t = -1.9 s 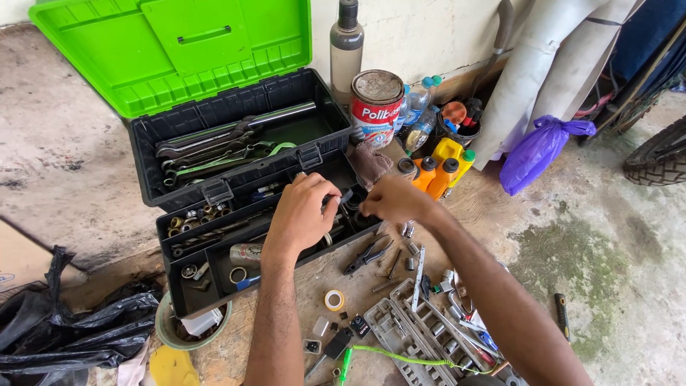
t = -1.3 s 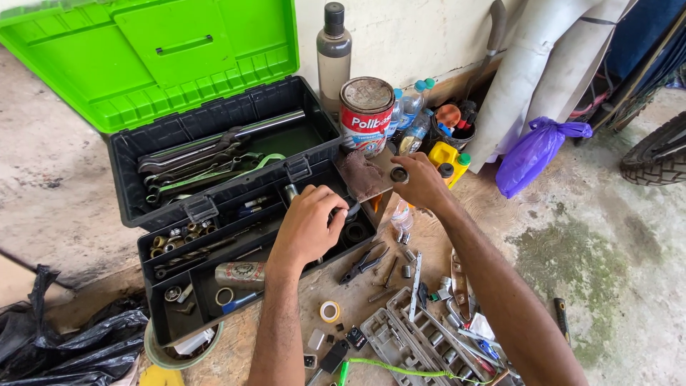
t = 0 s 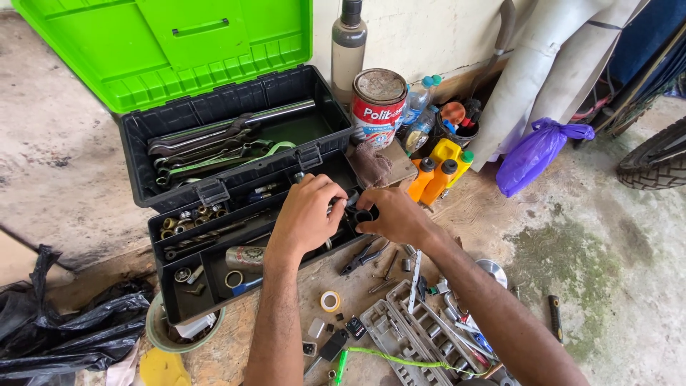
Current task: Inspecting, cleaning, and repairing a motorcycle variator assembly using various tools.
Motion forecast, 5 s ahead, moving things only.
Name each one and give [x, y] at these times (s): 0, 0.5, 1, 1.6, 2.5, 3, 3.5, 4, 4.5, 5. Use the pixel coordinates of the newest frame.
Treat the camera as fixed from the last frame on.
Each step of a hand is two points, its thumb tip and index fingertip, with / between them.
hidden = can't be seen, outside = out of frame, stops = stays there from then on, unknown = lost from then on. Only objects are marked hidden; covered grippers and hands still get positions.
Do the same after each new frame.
left hand: [344, 201]/[341, 202] [344, 203]/[341, 203] [343, 203]/[341, 203] [349, 205]/[349, 203] [343, 199]/[349, 196] [351, 198]/[352, 194] [373, 210]/[372, 205] [382, 239]/[382, 230] [391, 328]/[396, 322] outside/[415, 384]
right hand: [359, 230]/[361, 208] [369, 215]/[368, 206] [370, 215]/[364, 202] [377, 201]/[373, 188] [373, 206]/[369, 197] [376, 203]/[373, 193] [399, 216]/[393, 206] [424, 251]/[414, 229] [459, 316]/[453, 283] outside/[505, 370]

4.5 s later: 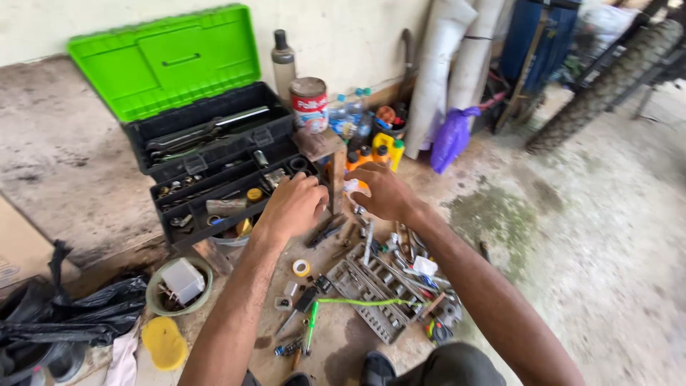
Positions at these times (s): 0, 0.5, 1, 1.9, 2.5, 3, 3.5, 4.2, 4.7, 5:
grey metal variator ramp plate: [450, 312] [450, 312] [450, 312] [450, 312] [450, 312] [450, 312] [450, 312] [450, 312] [433, 305] [433, 297]
open grey socket set case: [374, 293] [374, 293] [374, 293] [374, 293] [374, 293] [371, 293] [364, 292] [359, 291] [357, 288] [348, 288]
left hand: [316, 210]/[318, 207] [344, 268]/[348, 268] [350, 274]/[352, 271] [387, 283]/[387, 284] [394, 289]/[394, 291] [401, 302]/[404, 298] [398, 305]/[400, 300] [393, 308]/[396, 303] [392, 311]/[395, 302] [393, 317]/[396, 308]
right hand: [354, 197]/[349, 178] [394, 245]/[387, 226] [424, 274]/[414, 259] [453, 285]/[448, 279] [448, 296]/[444, 292] [453, 310]/[447, 306] [440, 314]/[442, 313] [430, 317]/[433, 316] [434, 319]/[436, 315] [432, 311]/[433, 309]

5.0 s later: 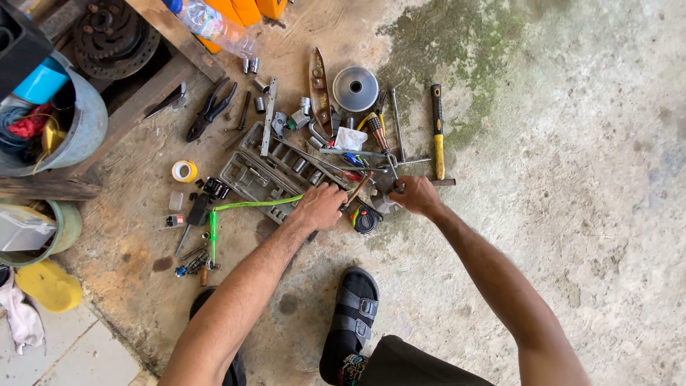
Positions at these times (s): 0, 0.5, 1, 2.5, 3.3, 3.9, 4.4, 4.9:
grey metal variator ramp plate: [386, 191] [360, 194] [323, 227] outside outside outside outside outside
left hand: [337, 216]/[341, 202] [348, 226]/[346, 176] [327, 235]/[315, 184] [115, 194]/[4, 95] outside outside outside outside
right hand: [391, 195]/[394, 189] [368, 192]/[368, 191] [330, 201]/[330, 202] [112, 113]/[136, 93] outside outside unknown

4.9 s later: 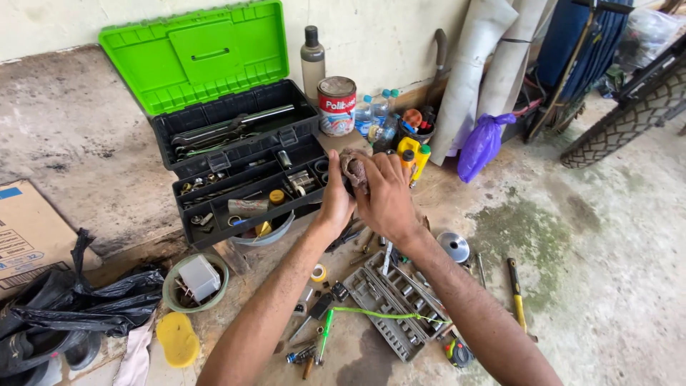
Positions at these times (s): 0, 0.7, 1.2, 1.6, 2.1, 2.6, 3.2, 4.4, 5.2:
grey metal variator ramp plate: [346, 177] [356, 228] [363, 260] [358, 270] [376, 280] [383, 292] [372, 293] [352, 266] [343, 266]
brown cleaning rag: [356, 167] [402, 273] [399, 298] [387, 303] [414, 289] [419, 289] [426, 282] [351, 315] [358, 299]
left hand: [329, 155]/[366, 155] [330, 217]/[364, 213] [348, 247]/[359, 240] [343, 262]/[362, 256] [387, 294]/[373, 264] [405, 314]/[376, 259] [370, 289]/[375, 285] [340, 275]/[350, 270] [335, 277]/[346, 278]
right hand: [359, 184]/[357, 151] [385, 275]/[379, 258] [408, 300]/[382, 269] [394, 315]/[379, 280] [409, 288]/[402, 266] [402, 288]/[412, 270] [400, 276]/[414, 263] [352, 313]/[352, 295] [357, 312]/[346, 297]

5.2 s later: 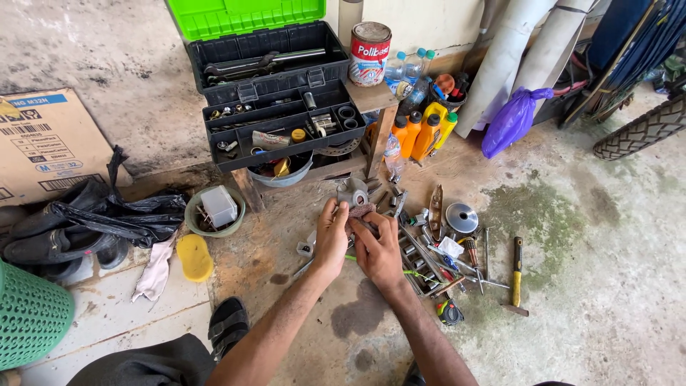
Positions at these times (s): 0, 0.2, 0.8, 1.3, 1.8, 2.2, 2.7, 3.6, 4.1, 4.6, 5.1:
grey metal variator ramp plate: [354, 194] [355, 194] [377, 206] [362, 208] [358, 242] [353, 243] [367, 225] [392, 194] [396, 177] [399, 181] [411, 177]
brown cleaning rag: [363, 213] [362, 217] [403, 215] [401, 210] [380, 232] [379, 229] [367, 224] [417, 193] [430, 177] [431, 183] [443, 182]
left hand: [344, 202]/[354, 205] [344, 204]/[354, 205] [357, 207]/[368, 198] [344, 202]/[355, 201] [363, 222]/[369, 229] [358, 217]/[364, 228] [355, 206]/[371, 206] [385, 196]/[393, 188] [374, 175]/[383, 166] [377, 180]/[387, 172] [388, 181]/[398, 170]
right hand: [360, 236]/[352, 219] [362, 235]/[355, 224] [400, 213]/[406, 204] [397, 216]/[399, 197] [373, 234]/[374, 217] [386, 236]/[379, 214] [363, 224]/[369, 202] [417, 187]/[420, 168] [419, 179]/[426, 155] [423, 188]/[426, 165] [439, 176]/[444, 171]

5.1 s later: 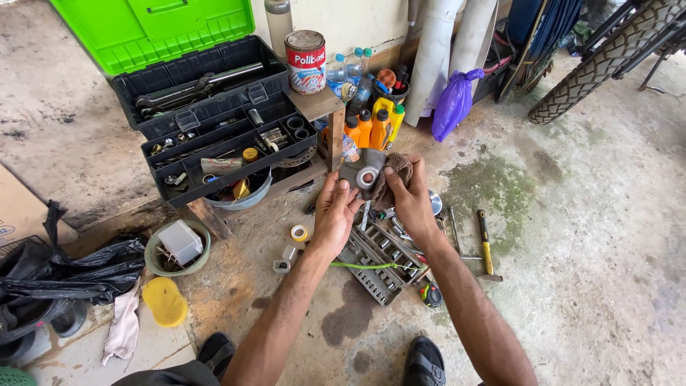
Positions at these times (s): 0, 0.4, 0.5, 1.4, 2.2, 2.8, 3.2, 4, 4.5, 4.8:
grey metal variator ramp plate: [364, 175] [363, 183] [363, 185] [359, 168] [366, 168] [372, 202] [362, 205] [350, 193] [353, 194] [360, 189]
brown cleaning rag: [394, 174] [395, 187] [394, 189] [349, 196] [351, 192] [396, 182] [384, 199] [372, 199] [377, 193] [401, 178]
left hand: [342, 183]/[351, 170] [340, 183]/[350, 170] [340, 183]/[352, 172] [324, 180]/[351, 171] [321, 182]/[356, 170] [367, 205]/[372, 194] [365, 213]/[368, 202] [354, 196]/[356, 183] stops
right hand: [390, 169]/[394, 163] [383, 193]/[395, 175] [383, 194]/[396, 177] [362, 213]/[345, 189] [362, 207]/[350, 189] [392, 183]/[392, 181] [382, 206]/[377, 198] [368, 205]/[366, 182] [386, 198]/[370, 183] [398, 182]/[402, 163]

